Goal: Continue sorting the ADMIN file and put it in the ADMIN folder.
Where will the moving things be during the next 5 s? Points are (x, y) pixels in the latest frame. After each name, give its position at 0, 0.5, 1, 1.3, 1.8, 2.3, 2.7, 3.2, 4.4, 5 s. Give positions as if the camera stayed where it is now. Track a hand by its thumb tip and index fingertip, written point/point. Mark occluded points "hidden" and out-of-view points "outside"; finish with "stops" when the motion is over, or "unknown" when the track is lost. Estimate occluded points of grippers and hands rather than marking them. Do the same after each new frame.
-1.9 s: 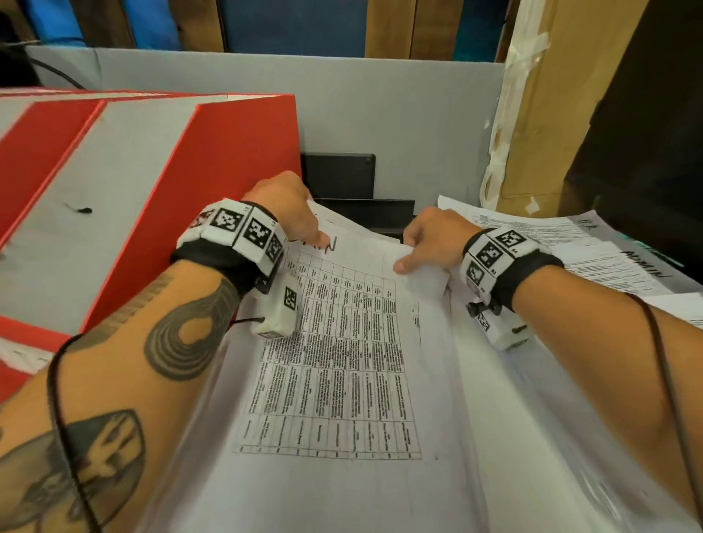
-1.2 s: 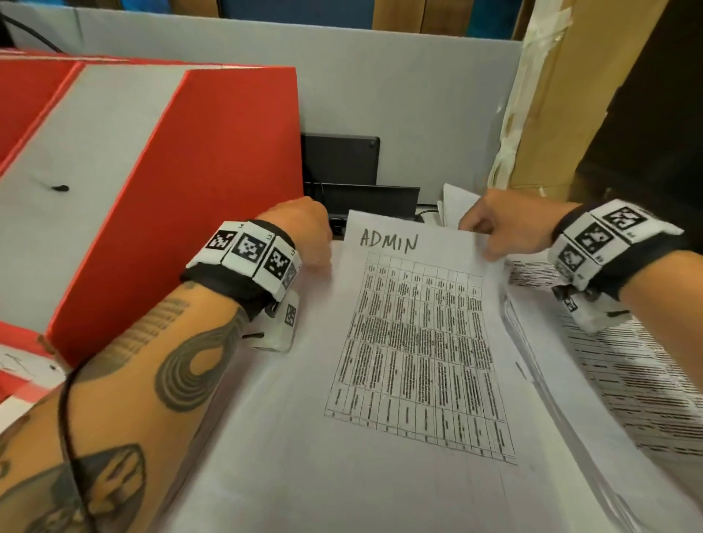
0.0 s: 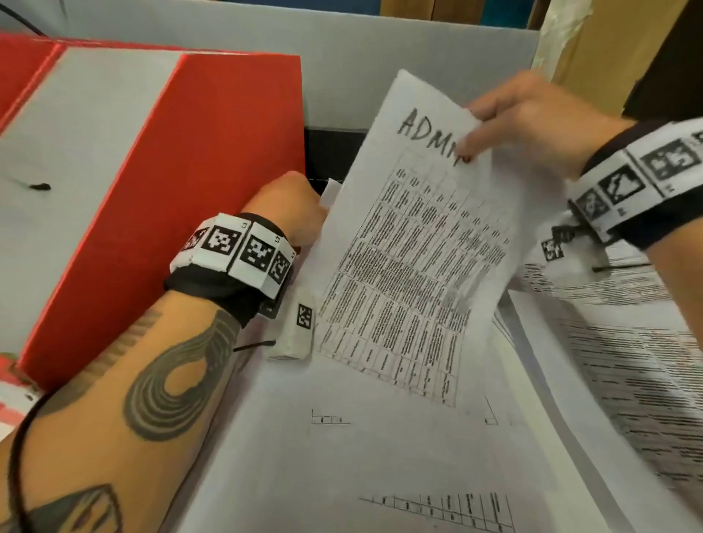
printed sheets marked ADMIN: (406, 280) (428, 337) (429, 366) (433, 366) (422, 345) (435, 390) (434, 397) (428, 380) (432, 389) (427, 381)
left hand: (330, 210)/(321, 221) (346, 181)/(350, 208) (356, 181)/(358, 191) (354, 282)/(349, 267) (342, 210)/(333, 215) (363, 276)/(350, 255) (352, 264)/(345, 245) (344, 221)/(345, 213) (339, 244)/(334, 233) (400, 158)/(405, 194)
right hand: (460, 149)/(439, 147) (415, 214)/(408, 207) (441, 259)/(427, 246) (442, 261)/(427, 246) (424, 219)/(417, 215) (469, 279)/(445, 264) (457, 280)/(443, 271) (414, 263)/(410, 255) (436, 277)/(417, 258) (453, 272)/(435, 223)

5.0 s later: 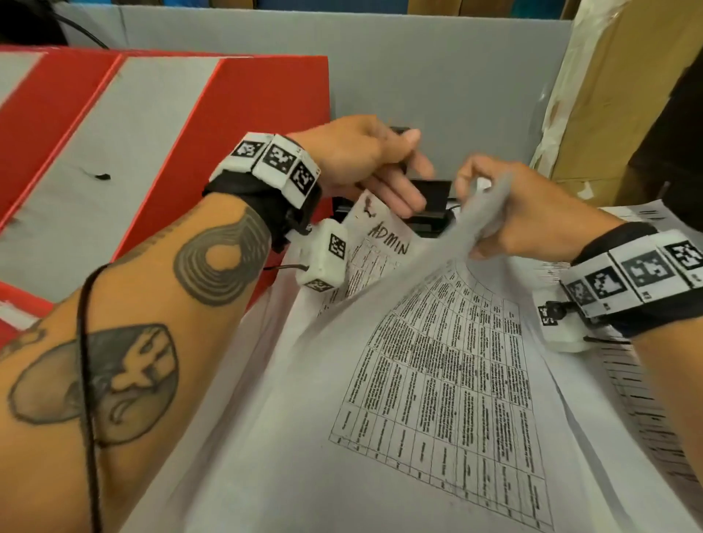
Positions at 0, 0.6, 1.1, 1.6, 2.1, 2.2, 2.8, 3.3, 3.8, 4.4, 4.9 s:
printed sheets marked ADMIN: (439, 368) (435, 366) (436, 365) (437, 362) (445, 371) (442, 370) (436, 349) (447, 375) (445, 373) (445, 365) (446, 373)
left hand: (419, 151)/(423, 186) (357, 269)/(358, 250) (364, 240)/(357, 230) (431, 211)/(440, 212) (359, 278)/(358, 252) (354, 281)/(355, 254) (351, 187)/(339, 175) (362, 207)/(360, 202) (362, 209)/(360, 204) (398, 210)/(406, 199) (356, 273)/(344, 243)
right hand: (469, 263)/(452, 214) (473, 267)/(465, 257) (467, 264)/(457, 242) (449, 262)/(445, 240) (509, 230)/(493, 255) (481, 270)/(487, 257) (449, 222)/(430, 211) (434, 263)/(423, 255) (441, 263)/(436, 255) (437, 257)/(419, 232) (467, 274)/(462, 265)

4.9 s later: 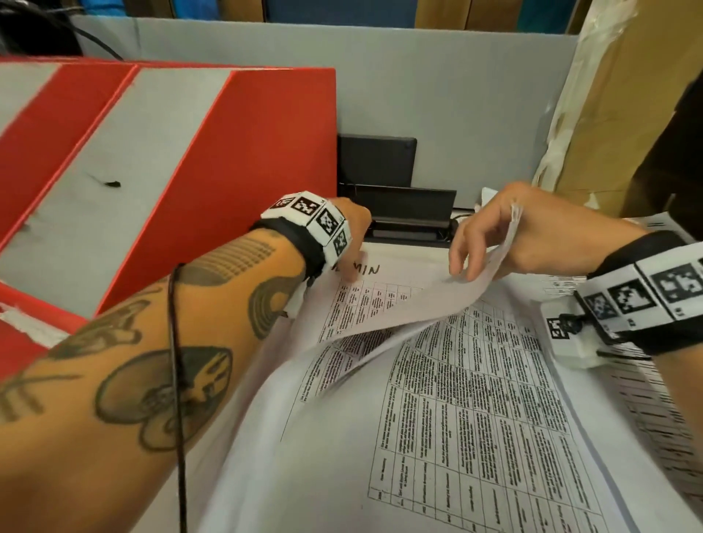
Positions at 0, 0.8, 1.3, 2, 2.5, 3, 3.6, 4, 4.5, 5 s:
printed sheets marked ADMIN: (450, 385) (449, 381) (450, 386) (449, 383) (447, 382) (447, 388) (446, 384) (445, 368) (443, 367) (448, 382)
left hand: (360, 282)/(348, 251) (402, 232)/(406, 220) (364, 281)/(350, 262) (361, 252)/(352, 225) (371, 232)/(367, 215) (362, 274)/(361, 257) (369, 254)/(359, 230) (386, 195)/(376, 198) (402, 216)/(401, 206) (387, 265)/(366, 251)
right hand: (472, 285)/(467, 276) (443, 271)/(427, 239) (466, 295)/(460, 282) (454, 285)/(441, 265) (437, 285)/(413, 221) (461, 300)/(449, 286) (451, 284)/(439, 270) (439, 253)/(434, 226) (439, 256)/(427, 222) (477, 290)/(466, 268)

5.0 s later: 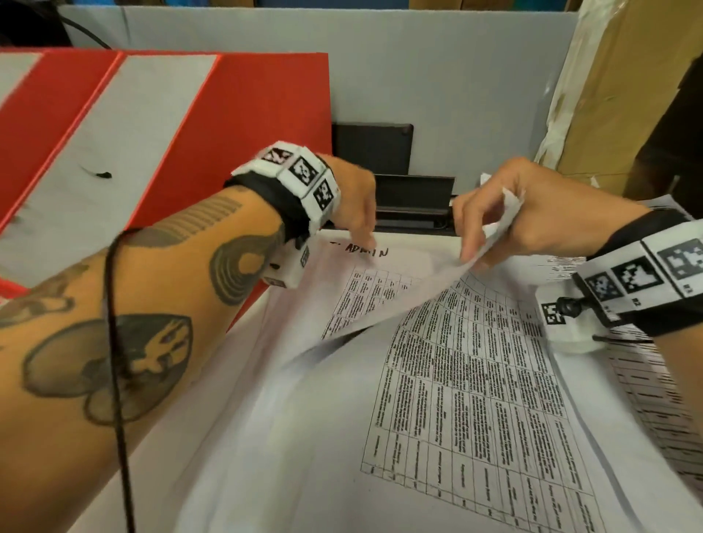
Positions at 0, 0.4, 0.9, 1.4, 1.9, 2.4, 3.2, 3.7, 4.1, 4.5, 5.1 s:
left hand: (383, 253)/(363, 240) (367, 247)/(357, 227) (429, 157)/(423, 201) (364, 245)/(358, 233) (366, 230)/(357, 219) (406, 206)/(382, 223) (366, 235)/(361, 221) (445, 197)/(422, 210) (359, 276)/(357, 256) (365, 238)/(358, 228) (394, 214)/(385, 218)
right hand: (473, 275)/(462, 253) (458, 264)/(449, 248) (453, 273)/(450, 222) (449, 276)/(451, 255) (440, 262)/(425, 240) (457, 271)/(440, 211) (445, 266)/(433, 251) (435, 255)/(429, 231) (455, 278)/(452, 260) (451, 271)/(440, 255) (446, 273)/(435, 260)

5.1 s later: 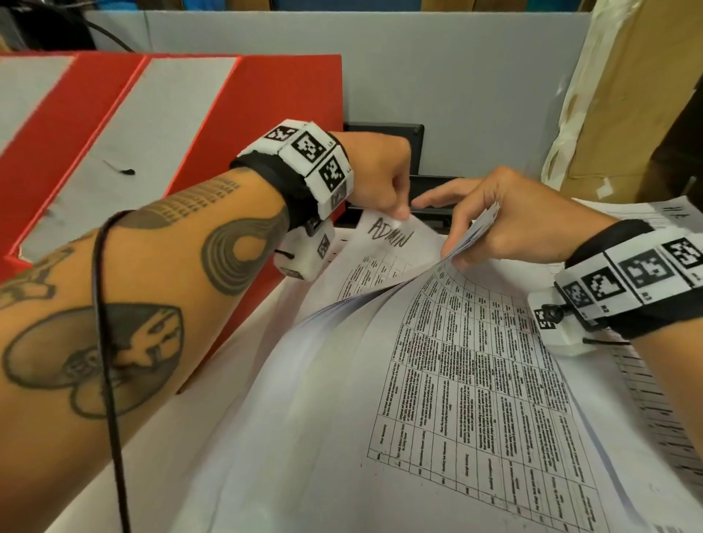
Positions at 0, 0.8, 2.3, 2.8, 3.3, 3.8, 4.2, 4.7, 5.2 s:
printed sheets marked ADMIN: (450, 363) (453, 362) (452, 364) (453, 360) (448, 358) (435, 320) (468, 121) (483, 114) (459, 125)
left hand: (404, 212)/(395, 216) (374, 249)/(368, 233) (395, 228)/(385, 233) (435, 197)/(410, 229) (394, 225)/(379, 222) (403, 228)/(382, 211) (394, 1)/outside (415, 93)/(393, 76) (394, 95)/(380, 89)
right hand: (455, 270)/(444, 257) (460, 277)/(455, 266) (447, 274)/(458, 261) (451, 255)/(447, 237) (452, 260)/(444, 242) (434, 182)/(478, 116) (551, 95)/(558, 73) (531, 105)/(546, 76) (515, 123)/(516, 83)

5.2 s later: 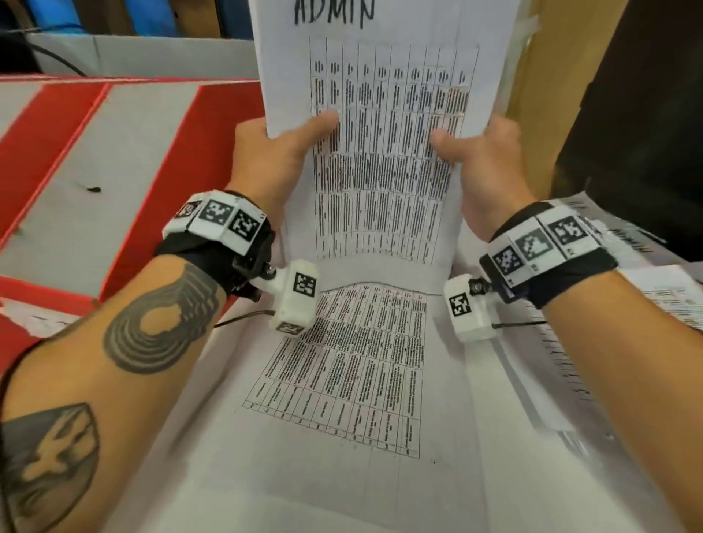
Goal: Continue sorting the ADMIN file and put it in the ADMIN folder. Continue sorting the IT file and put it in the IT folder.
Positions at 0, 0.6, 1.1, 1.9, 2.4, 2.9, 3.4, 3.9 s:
printed sheets marked ADMIN: (382, 143) (377, 142) (430, 158) (468, 206) (555, 252) (523, 261) stops
thick stack of printed papers: (560, 374) (560, 374) (560, 374) (634, 368) (667, 399) (645, 400) (642, 397) (582, 357)
left hand: (337, 118)/(326, 112) (353, 154)/(330, 151) (390, 122)/(346, 107) (435, 181)/(405, 161) (535, 244)/(505, 223) (465, 238)/(464, 232) (472, 206)/(463, 214) (327, 278)/(339, 243)
right hand: (436, 138)/(434, 107) (404, 176)/(435, 163) (570, 298)/(525, 256) (617, 330)/(553, 278) (624, 324)/(593, 287) (609, 320)/(583, 289) (628, 323)/(577, 284) (567, 305)/(487, 247)

